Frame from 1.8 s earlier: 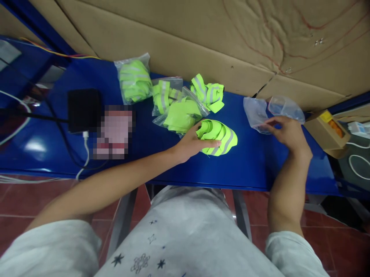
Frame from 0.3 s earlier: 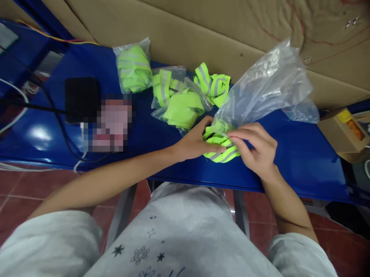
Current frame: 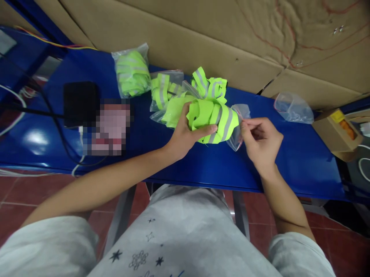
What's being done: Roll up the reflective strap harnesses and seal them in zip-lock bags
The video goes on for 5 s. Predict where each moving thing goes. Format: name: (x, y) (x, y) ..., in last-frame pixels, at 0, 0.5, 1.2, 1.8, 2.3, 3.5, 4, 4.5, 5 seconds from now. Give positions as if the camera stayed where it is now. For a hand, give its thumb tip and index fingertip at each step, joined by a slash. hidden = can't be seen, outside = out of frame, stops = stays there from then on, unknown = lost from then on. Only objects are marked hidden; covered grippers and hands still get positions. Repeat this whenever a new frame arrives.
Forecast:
rolled neon green reflective harness: (213, 122) (221, 133) (215, 124) (208, 112) (206, 112) (215, 119) (210, 115) (204, 111) (216, 132)
clear zip-lock bag: (239, 123) (240, 120) (240, 118) (240, 110) (233, 111) (238, 106) (239, 119) (227, 116) (231, 93)
left hand: (221, 131)/(204, 109) (224, 141)/(214, 116) (223, 134)/(205, 110) (218, 119)/(203, 103) (215, 114)/(200, 102) (218, 115)/(219, 104) (218, 115)/(205, 104) (214, 114)/(197, 101) (222, 145)/(220, 118)
right hand: (244, 124)/(244, 121) (235, 129)/(238, 131) (232, 132)/(234, 131) (226, 132)/(228, 126) (218, 137)/(218, 139) (233, 126)/(238, 128) (229, 134)/(227, 135) (218, 135)/(219, 141) (235, 130)/(237, 121)

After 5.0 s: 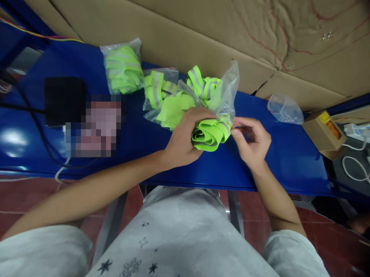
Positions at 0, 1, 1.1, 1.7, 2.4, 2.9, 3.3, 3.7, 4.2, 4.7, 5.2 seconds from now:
rolled neon green reflective harness: (212, 132) (215, 132) (215, 134) (213, 131) (206, 117) (202, 114) (200, 109) (202, 112) (201, 103) (195, 99) (200, 100)
clear zip-lock bag: (227, 94) (222, 81) (223, 85) (222, 96) (223, 101) (222, 104) (229, 108) (240, 106) (239, 94) (237, 95) (242, 90)
left hand: (218, 145)/(216, 119) (214, 140)/(216, 126) (215, 143)/(216, 128) (222, 145)/(212, 116) (220, 137)/(197, 104) (211, 121)/(191, 100) (210, 111)/(192, 96) (209, 112)/(199, 105) (214, 102)/(191, 90) (207, 103)/(181, 86) (208, 97)/(200, 93)
right hand: (231, 131)/(232, 121) (226, 133)/(229, 126) (225, 132)/(228, 128) (227, 132)/(227, 131) (225, 126)/(226, 125) (218, 129)/(217, 130) (213, 137)/(218, 127) (218, 130)/(222, 131) (223, 113)/(228, 120) (212, 123)/(213, 123) (217, 115)/(212, 121)

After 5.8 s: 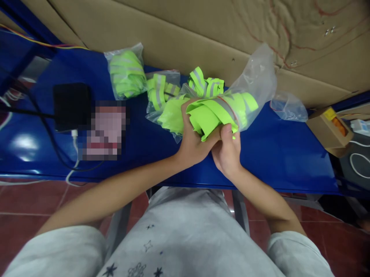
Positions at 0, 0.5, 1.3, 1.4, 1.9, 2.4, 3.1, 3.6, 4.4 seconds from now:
rolled neon green reflective harness: (221, 115) (220, 122) (207, 120) (209, 121) (210, 126) (218, 126) (203, 118) (207, 108) (204, 105)
clear zip-lock bag: (254, 86) (241, 73) (190, 66) (197, 66) (179, 61) (188, 69) (177, 70) (188, 86) (198, 101)
left hand: (232, 134)/(202, 102) (211, 101)/(213, 93) (217, 112)/(209, 108) (222, 117)/(213, 109) (218, 111)/(204, 99) (218, 108)/(214, 99) (208, 101)/(213, 105) (217, 110)/(220, 110) (215, 112)/(220, 111)
right hand: (227, 125)/(214, 110) (225, 124)/(219, 109) (221, 131)/(221, 114) (223, 124)/(223, 116) (222, 128)/(221, 119) (232, 120)/(231, 113) (191, 147)/(207, 109) (212, 126)/(231, 105) (209, 129)/(226, 102)

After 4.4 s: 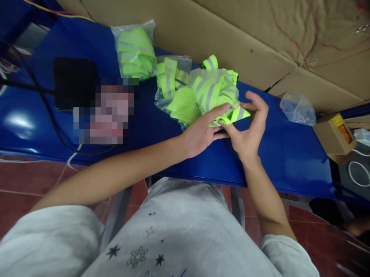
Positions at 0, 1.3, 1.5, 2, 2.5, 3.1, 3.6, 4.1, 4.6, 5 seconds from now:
rolled neon green reflective harness: (219, 96) (211, 154) (212, 153) (207, 154) (204, 153) (207, 147) (208, 150) (207, 153) (207, 155) (207, 159)
clear zip-lock bag: (213, 91) (212, 148) (212, 146) (211, 148) (209, 147) (211, 140) (211, 142) (211, 145) (210, 147) (210, 152)
left hand: (230, 105)/(235, 105) (229, 120)/(221, 132) (233, 135)/(226, 129) (232, 142)/(229, 130) (233, 126)/(227, 133) (229, 112)/(223, 122) (231, 123)/(225, 127) (227, 127)/(221, 130) (228, 131)/(225, 131) (229, 137)/(226, 137)
right hand: (221, 122)/(242, 95) (231, 144)/(226, 135) (231, 145)/(228, 131) (238, 144)/(231, 137) (235, 137)/(237, 137) (241, 135)/(242, 135) (238, 134)/(240, 135) (235, 138)/(239, 139) (231, 138)/(236, 140) (230, 141)/(234, 143)

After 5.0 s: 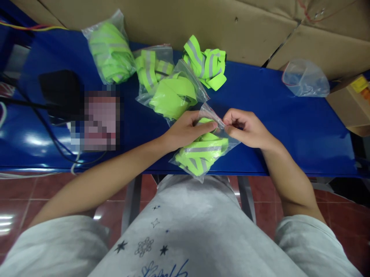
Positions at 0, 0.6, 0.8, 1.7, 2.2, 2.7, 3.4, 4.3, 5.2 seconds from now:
rolled neon green reflective harness: (202, 152) (204, 155) (204, 157) (203, 162) (200, 163) (200, 159) (199, 159) (247, 98) (254, 73)
clear zip-lock bag: (204, 144) (208, 148) (207, 150) (206, 157) (203, 158) (202, 156) (202, 154) (249, 96) (257, 72)
left hand: (220, 125)/(219, 126) (222, 129)/(221, 112) (222, 132)/(222, 110) (225, 145)/(229, 121) (225, 146)/(227, 121) (218, 118)/(212, 120) (220, 123)/(215, 125) (215, 129)/(222, 122) (217, 136)/(222, 138)
right hand: (223, 130)/(228, 131) (220, 130)/(224, 130) (218, 132)/(227, 131) (217, 133)/(225, 133) (213, 130)/(223, 132) (213, 132)/(222, 130) (216, 129)/(223, 131) (275, 86)/(273, 83) (209, 93)/(204, 56)

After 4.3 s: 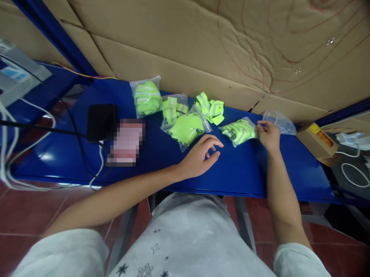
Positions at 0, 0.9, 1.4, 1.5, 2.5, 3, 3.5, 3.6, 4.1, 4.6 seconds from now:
rolled neon green reflective harness: (239, 132) (243, 119) stops
clear zip-lock bag: (241, 131) (245, 119) stops
neon green reflective harness with black buckles: (210, 109) (207, 108) (206, 102) (211, 98) (217, 162) (219, 158) (219, 158) (218, 160) (213, 159) (216, 156)
left hand: (218, 153)/(223, 148) (220, 158)/(223, 160) (219, 153)/(222, 154) (217, 149)/(221, 150) (220, 158)/(225, 144) (217, 158)/(219, 137) (224, 166)/(222, 124) (222, 164)/(228, 131) (223, 146)/(215, 139) (222, 159)/(219, 120)
right hand: (258, 125)/(257, 123) (212, 126)/(210, 104) (210, 106)/(211, 95) (214, 101)/(216, 92) (233, 132)/(216, 134) (221, 153)/(221, 133) (228, 136)/(224, 142) (226, 136)/(221, 143) (229, 148)/(218, 133) (232, 133)/(230, 147)

